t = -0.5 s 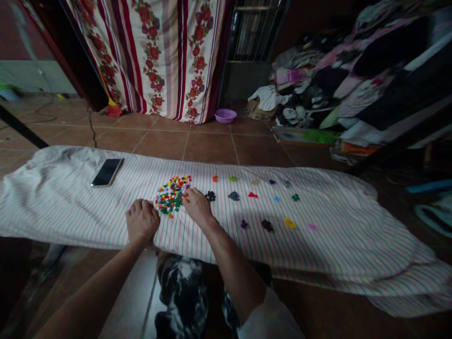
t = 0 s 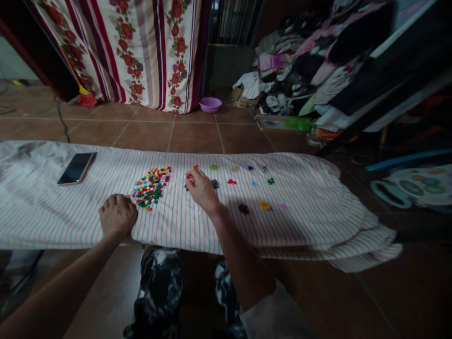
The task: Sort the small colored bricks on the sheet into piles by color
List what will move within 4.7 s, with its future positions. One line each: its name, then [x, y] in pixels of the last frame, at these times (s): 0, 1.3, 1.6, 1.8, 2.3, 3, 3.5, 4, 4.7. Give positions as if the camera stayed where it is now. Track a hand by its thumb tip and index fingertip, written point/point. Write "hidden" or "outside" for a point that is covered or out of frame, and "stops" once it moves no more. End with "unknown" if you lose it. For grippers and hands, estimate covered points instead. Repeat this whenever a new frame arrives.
small red brick: [189, 177] [234, 180] [235, 180] [236, 181] hidden hidden hidden hidden hidden
small red brick: hidden hidden hidden hidden hidden hidden [163, 189] [163, 188] [176, 178]
right hand: [187, 180]/[182, 179] [235, 179]/[230, 178] [236, 181]/[230, 178] [238, 182]/[231, 179] [238, 178]/[231, 174] [169, 189]/[161, 188] [163, 191]/[159, 191] [165, 189]/[161, 189] [176, 179]/[177, 178]

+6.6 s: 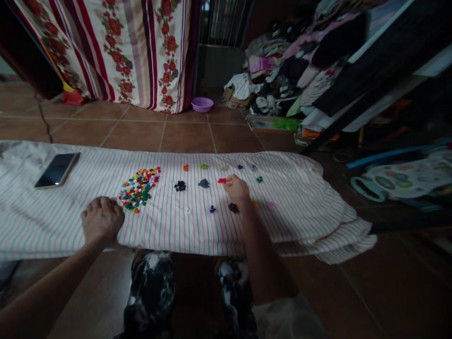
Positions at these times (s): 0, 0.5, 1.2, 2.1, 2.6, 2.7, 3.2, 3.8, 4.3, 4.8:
small red brick: hidden hidden hidden [155, 184] [156, 182] [155, 182] [180, 173] [226, 173] [225, 174] [225, 179]
right hand: [227, 186]/[226, 182] [226, 184]/[225, 179] [212, 170]/[206, 167] [156, 185]/[153, 182] [157, 184]/[151, 181] [158, 184]/[151, 181] [181, 175]/[175, 172] [228, 175]/[221, 170] [228, 176]/[222, 171] [228, 180]/[220, 177]

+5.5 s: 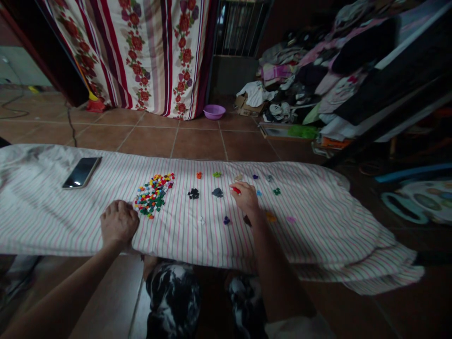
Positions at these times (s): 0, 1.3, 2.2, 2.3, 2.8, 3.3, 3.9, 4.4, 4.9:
small red brick: hidden hidden [170, 188] [170, 189] [172, 185] [190, 181] [240, 181] [240, 188] [240, 188]
right hand: [233, 191]/[230, 187] [199, 180]/[193, 177] [172, 188]/[167, 188] [172, 188]/[167, 188] [173, 187]/[168, 186] [190, 183]/[186, 182] [243, 186]/[237, 179] [241, 190]/[235, 187] [238, 190]/[234, 186]

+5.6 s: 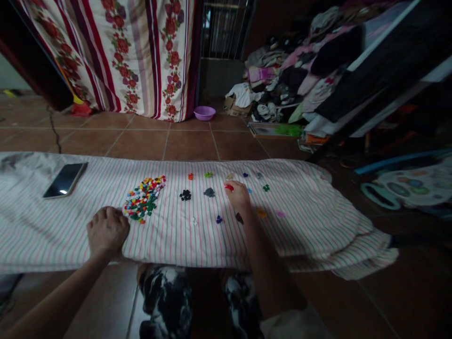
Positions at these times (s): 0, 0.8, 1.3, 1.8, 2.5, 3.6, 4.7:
small white brick: hidden hidden hidden [157, 192] [158, 193] [196, 217] hidden
right hand: [228, 189]/[223, 187] [204, 181]/[197, 176] [161, 193]/[154, 192] [160, 196]/[154, 195] [160, 195]/[156, 195] [201, 216]/[196, 219] [180, 212]/[176, 214]

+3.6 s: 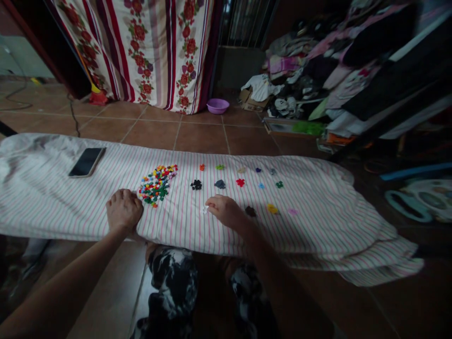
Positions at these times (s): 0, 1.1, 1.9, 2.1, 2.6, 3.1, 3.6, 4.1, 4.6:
small orange brick: [155, 205] [155, 205] [156, 204] [157, 204] [178, 194] [202, 181] [212, 163] [208, 165] [208, 162]
left hand: [135, 197]/[132, 196] [134, 197]/[132, 195] [132, 190]/[135, 188] [133, 191]/[137, 189] [135, 190]/[136, 189] [133, 193]/[138, 190] stops
right hand: [212, 206]/[207, 208] [192, 200]/[188, 201] [156, 206]/[159, 206] [158, 205]/[159, 207] [180, 197]/[177, 197] [204, 183]/[201, 181] [212, 166]/[208, 165] [210, 167]/[206, 166] [209, 162]/[205, 163]

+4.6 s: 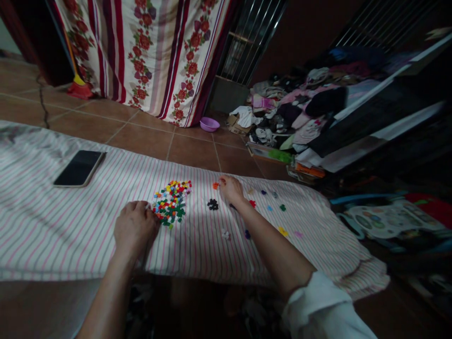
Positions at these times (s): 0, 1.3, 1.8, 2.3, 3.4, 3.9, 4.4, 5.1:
small red brick: hidden [190, 182] [223, 186] [260, 202] [254, 203] [254, 204] [254, 204] hidden
right hand: [222, 182]/[217, 181] [193, 185]/[189, 184] [225, 190]/[219, 186] [263, 204]/[256, 201] [254, 207]/[249, 199] [251, 205]/[249, 205] [248, 204]/[248, 204] [252, 200]/[247, 197]

